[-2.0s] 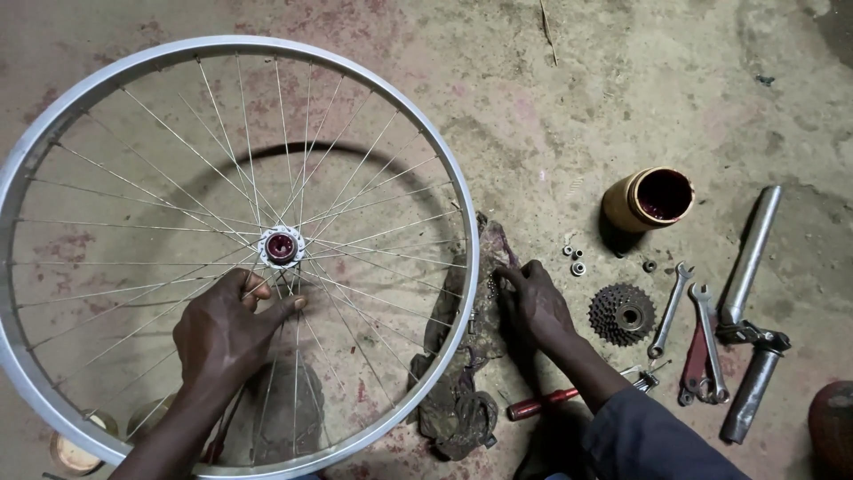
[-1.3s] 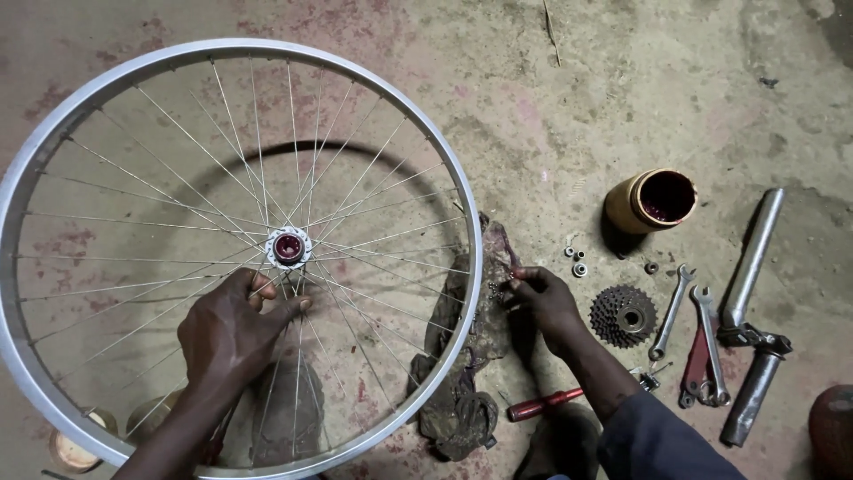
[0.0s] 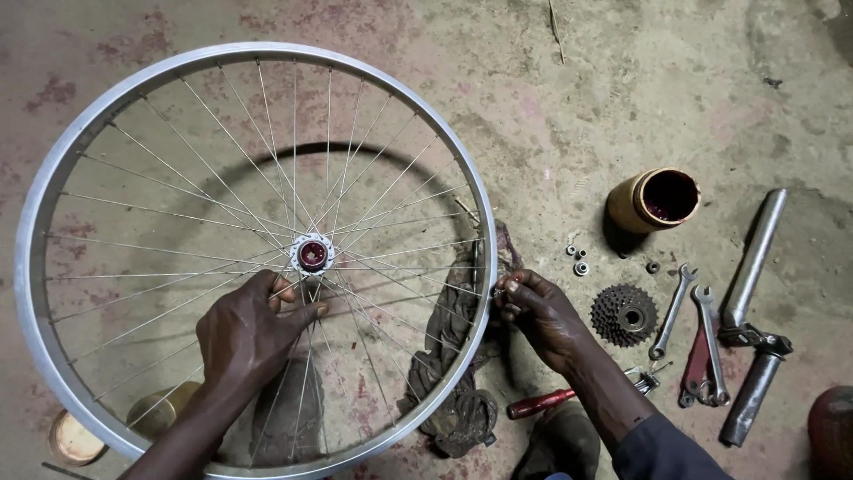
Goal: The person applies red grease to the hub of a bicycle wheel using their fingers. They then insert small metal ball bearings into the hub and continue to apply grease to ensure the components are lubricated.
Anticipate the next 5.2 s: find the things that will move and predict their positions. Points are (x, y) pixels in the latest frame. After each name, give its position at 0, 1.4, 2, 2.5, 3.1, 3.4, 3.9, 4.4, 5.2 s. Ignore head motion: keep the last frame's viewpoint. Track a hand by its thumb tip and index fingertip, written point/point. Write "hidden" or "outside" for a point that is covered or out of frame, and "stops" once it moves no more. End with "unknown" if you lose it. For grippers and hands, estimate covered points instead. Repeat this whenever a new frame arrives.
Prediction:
silver spoked bicycle wheel: (308, 255) (344, 265) (362, 276) (398, 288) (404, 297) (405, 304) stops
left hand: (323, 310)/(286, 307) (348, 321)/(319, 307) (365, 327)/(335, 319) (386, 332)/(358, 319) (386, 338)/(366, 328) (384, 342)/(368, 334) (399, 344)/(364, 341) (394, 348)/(369, 334) (403, 345)/(364, 339)
right hand: (507, 287)/(510, 283) (508, 306)/(506, 294) (488, 316)/(488, 296) (440, 333)/(430, 299) (427, 332)/(416, 308) (429, 330)/(420, 317) (407, 346)/(416, 318) (406, 362)/(413, 318) (419, 370)/(418, 313)

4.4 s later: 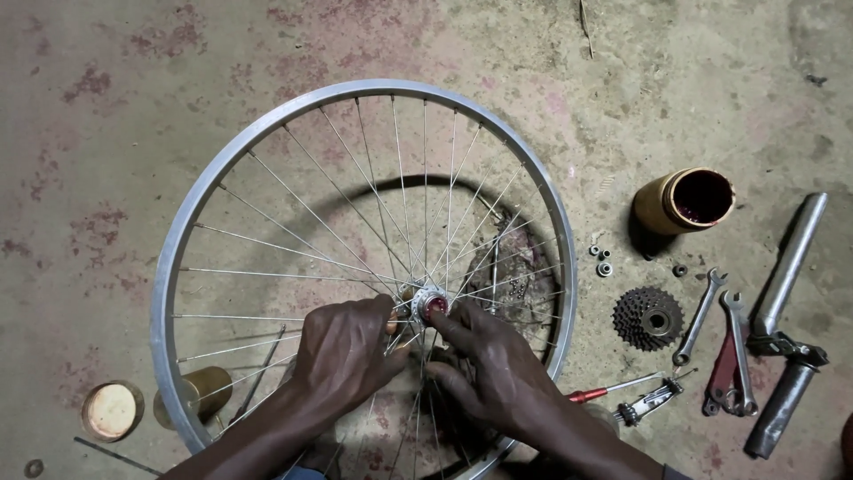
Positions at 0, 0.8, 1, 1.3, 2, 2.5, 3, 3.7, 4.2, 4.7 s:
left hand: (408, 346)/(383, 331) (418, 343)/(377, 336) (402, 343)/(380, 336) (409, 345)/(378, 339) (401, 344)/(381, 332) (415, 342)/(374, 339) (406, 339)/(377, 330) (408, 344)/(381, 338) (409, 343)/(383, 333) (426, 341)/(384, 339)
right hand: (422, 364)/(429, 314) (435, 370)/(434, 309) (430, 364)/(428, 307) (439, 366)/(434, 324) (436, 364)/(428, 309) (444, 365)/(443, 300) (434, 373)/(436, 303) (430, 352)/(432, 304) (434, 366)/(432, 321) (458, 342)/(471, 299)

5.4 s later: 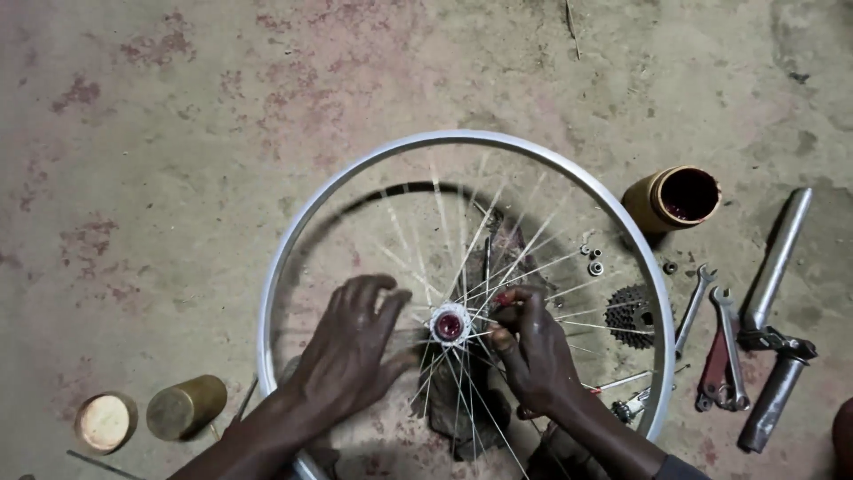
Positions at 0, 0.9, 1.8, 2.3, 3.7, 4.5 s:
silver spoked bicycle wheel: (450, 324) (260, 246) (249, 244) (267, 252) (407, 307) (408, 313)
left hand: (420, 356)/(408, 296) (245, 289)/(222, 279) (245, 292)/(212, 274) (264, 299)/(233, 283) (378, 338)/(366, 315) (375, 349)/(368, 322)
right hand: (499, 325)/(504, 300) (564, 272)/(563, 256) (501, 295)/(502, 276) (518, 289)/(517, 283) (426, 360)/(422, 323) (402, 378)/(403, 318)

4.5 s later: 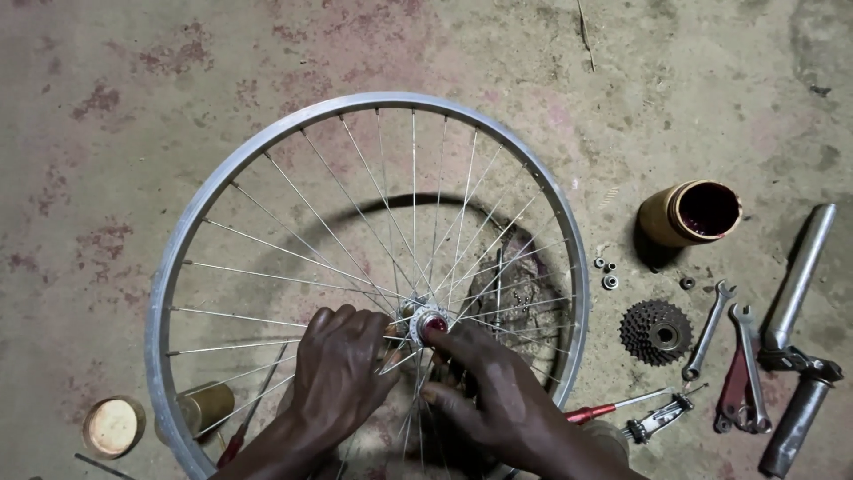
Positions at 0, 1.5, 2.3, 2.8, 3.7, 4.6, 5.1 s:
silver spoked bicycle wheel: (426, 324) (417, 319) (407, 313) (269, 262) (307, 271) (407, 313) (407, 315)
left hand: (394, 359)/(388, 333) (404, 360)/(385, 331) (382, 361)/(367, 327) (267, 315)/(226, 296) (311, 327)/(269, 306) (384, 352)/(365, 327) (377, 347)/(365, 325)
right hand: (422, 387)/(422, 329) (420, 399)/(430, 312) (422, 415)/(407, 338) (523, 322)/(518, 287) (540, 292)/(536, 278) (431, 372)/(426, 319) (422, 379)/(417, 331)

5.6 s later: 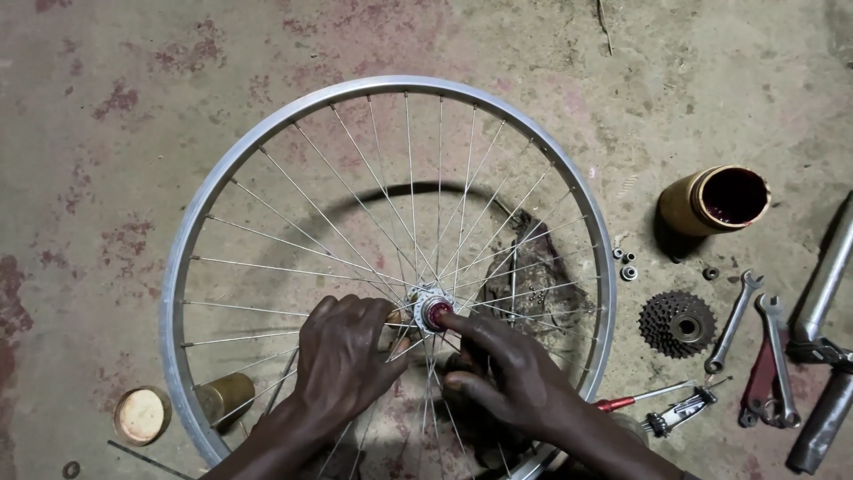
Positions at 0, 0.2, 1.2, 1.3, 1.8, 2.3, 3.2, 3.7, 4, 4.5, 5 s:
silver spoked bicycle wheel: (431, 309) (430, 307) (362, 171) (331, 97) (432, 191) (497, 226) (462, 274) (441, 263) (447, 268) (446, 270) (360, 238)
left hand: (405, 344)/(395, 320) (410, 347)/(390, 317) (358, 235)/(324, 207) (323, 172)/(309, 167) (387, 231)/(401, 235) (237, 236)/(247, 238) (442, 323)/(414, 314) (427, 317)/(404, 314) (439, 327)/(408, 319) (436, 328)/(408, 321) (362, 295)/(327, 298)
right hand: (447, 379)/(442, 318) (440, 387)/(436, 318) outside (821, 238)/(808, 191) (461, 289)/(527, 199) (533, 299)/(559, 245) (488, 346)/(525, 271) (460, 338)/(470, 262) (453, 334)/(463, 256) (465, 331)/(461, 277) (630, 241)/(620, 221)

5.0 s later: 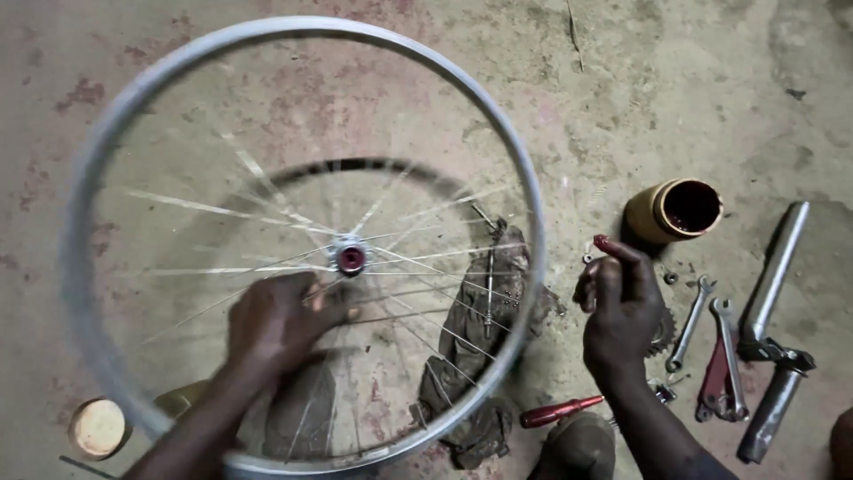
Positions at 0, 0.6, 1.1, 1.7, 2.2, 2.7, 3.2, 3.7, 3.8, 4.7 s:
silver spoked bicycle wheel: (346, 256) (298, 247) (306, 253) (424, 300) (426, 304) (427, 302) (425, 300) (416, 278) (413, 274) (429, 286)
left hand: (348, 312)/(313, 315) (312, 304)/(261, 327) (322, 311)/(279, 328) (426, 352)/(384, 364) (426, 360)/(388, 364) (440, 356)/(390, 362) (433, 358)/(394, 363) (419, 340)/(408, 347) (414, 332)/(417, 341) (395, 310)/(384, 292)
right hand: (601, 262)/(592, 243) (505, 314)/(502, 292) (524, 292)/(529, 282) (448, 347)/(446, 315) (440, 348)/(435, 305) (432, 364)/(436, 329) (427, 361)/(428, 305) (445, 356)/(464, 312) (451, 359)/(469, 322) (517, 327)/(514, 290)

